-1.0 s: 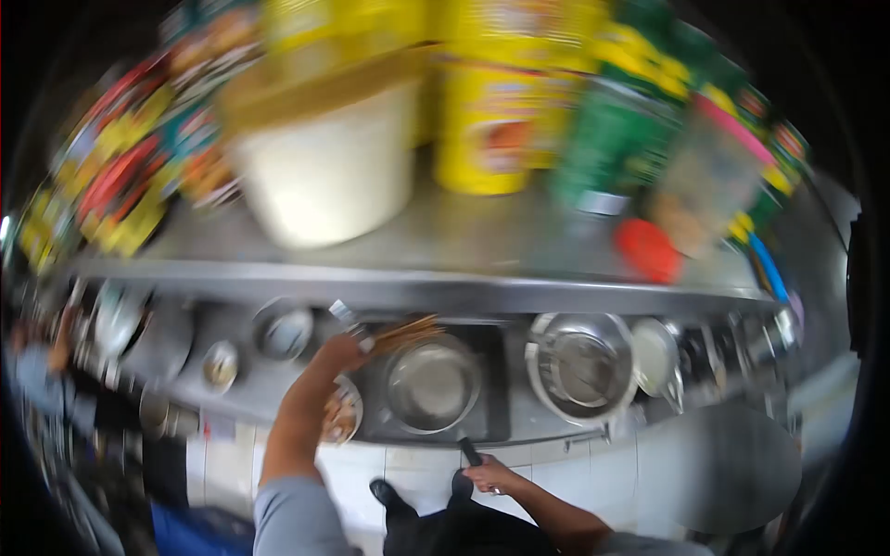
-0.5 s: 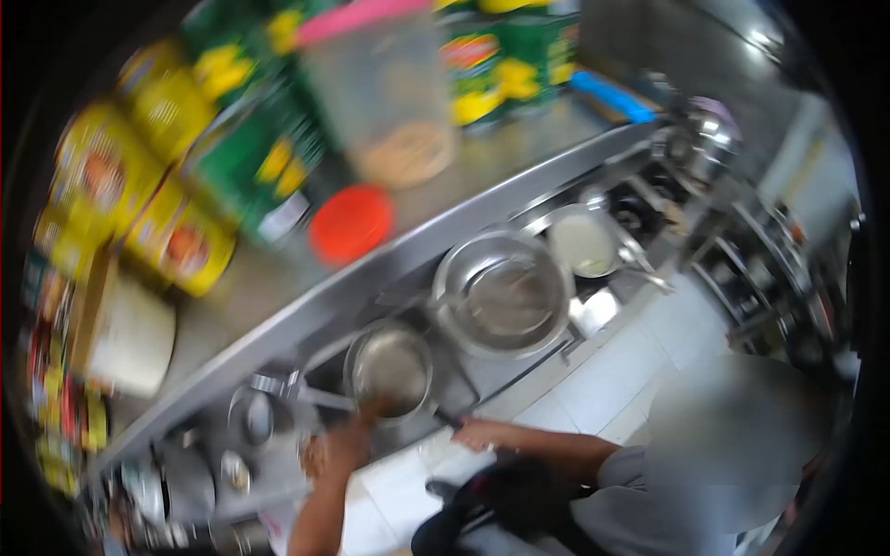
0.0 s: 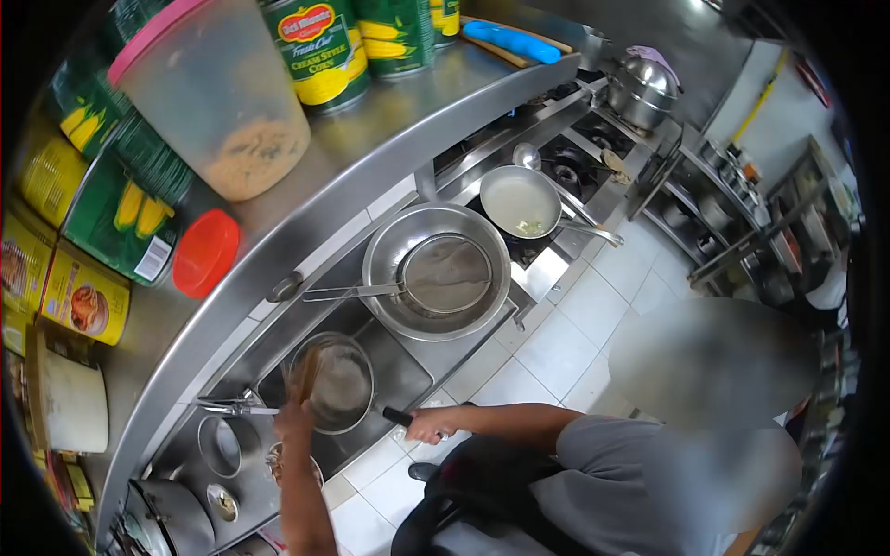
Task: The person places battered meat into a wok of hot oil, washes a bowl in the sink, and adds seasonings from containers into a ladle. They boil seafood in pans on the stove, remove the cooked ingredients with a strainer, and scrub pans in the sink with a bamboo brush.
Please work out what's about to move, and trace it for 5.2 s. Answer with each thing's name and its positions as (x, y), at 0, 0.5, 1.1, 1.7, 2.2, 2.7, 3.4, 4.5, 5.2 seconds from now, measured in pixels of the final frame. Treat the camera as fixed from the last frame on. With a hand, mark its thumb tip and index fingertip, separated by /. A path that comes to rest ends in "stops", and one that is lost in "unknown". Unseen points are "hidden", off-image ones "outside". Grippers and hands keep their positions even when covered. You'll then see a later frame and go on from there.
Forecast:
metal frying pan with black handle: (334, 382) (320, 384) (324, 356) (328, 378) (321, 385) (324, 376) (335, 361) (327, 350) (322, 382)
bamboo scrubbing brush: (302, 381) (344, 386) (358, 400) (345, 422) (344, 367) (347, 408) (321, 423) (352, 399) (267, 477)
left hand: (313, 404)/(303, 390) (325, 402)/(321, 392) (350, 423)/(342, 409) (340, 435)/(337, 418) (346, 392)/(341, 380) (329, 426)/(326, 414) (329, 440)/(322, 426) (338, 420)/(335, 404) (280, 509)/(264, 495)
right hand: (404, 421)/(417, 427) (407, 432)/(412, 422) (418, 403)/(415, 394) (420, 422)/(422, 413) (411, 439)/(416, 431) (411, 428)/(417, 418) (419, 405)/(421, 395) (420, 407)/(421, 398) (404, 429)/(410, 424)

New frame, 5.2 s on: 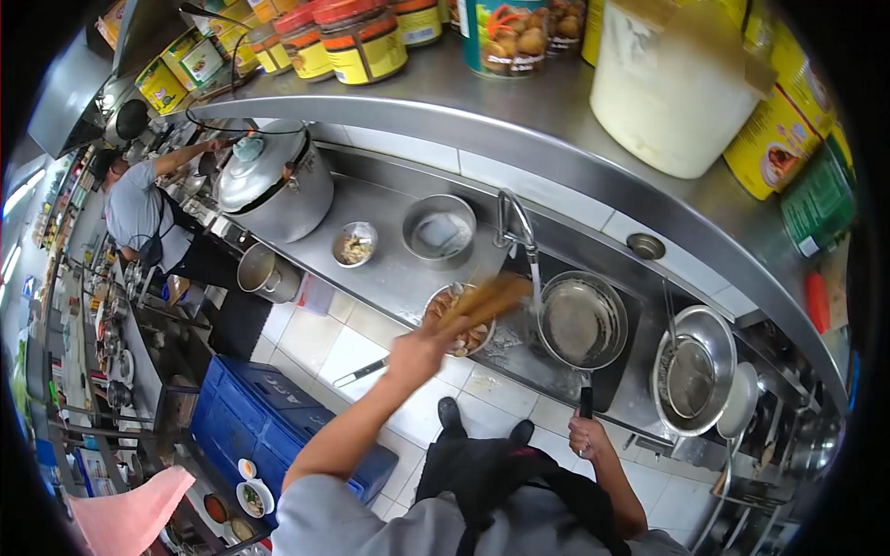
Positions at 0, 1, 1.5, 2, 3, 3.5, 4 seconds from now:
metal frying pan with black handle: (583, 320) (566, 315) (597, 323) (600, 337) (574, 357) hidden hidden
bamboo scrubbing brush: (476, 309) (380, 273) (380, 273) (380, 273) (380, 273) hidden hidden
long-handled mesh strainer: (458, 320) (458, 320) (458, 320) (459, 317) (556, 325) hidden hidden
batch of clams: (458, 322) (458, 322) (458, 322) (459, 317) (564, 347) hidden hidden
left hand: (452, 340)/(464, 318) (598, 316)/(593, 291) (502, 342)/(506, 331) (381, 370)/(375, 381) (485, 393)/(480, 382) unknown
right hand: (574, 415)/(581, 417) (552, 422)/(558, 425) (594, 426)/(598, 417) (571, 446)/(578, 444) (525, 439)/(534, 444) unknown

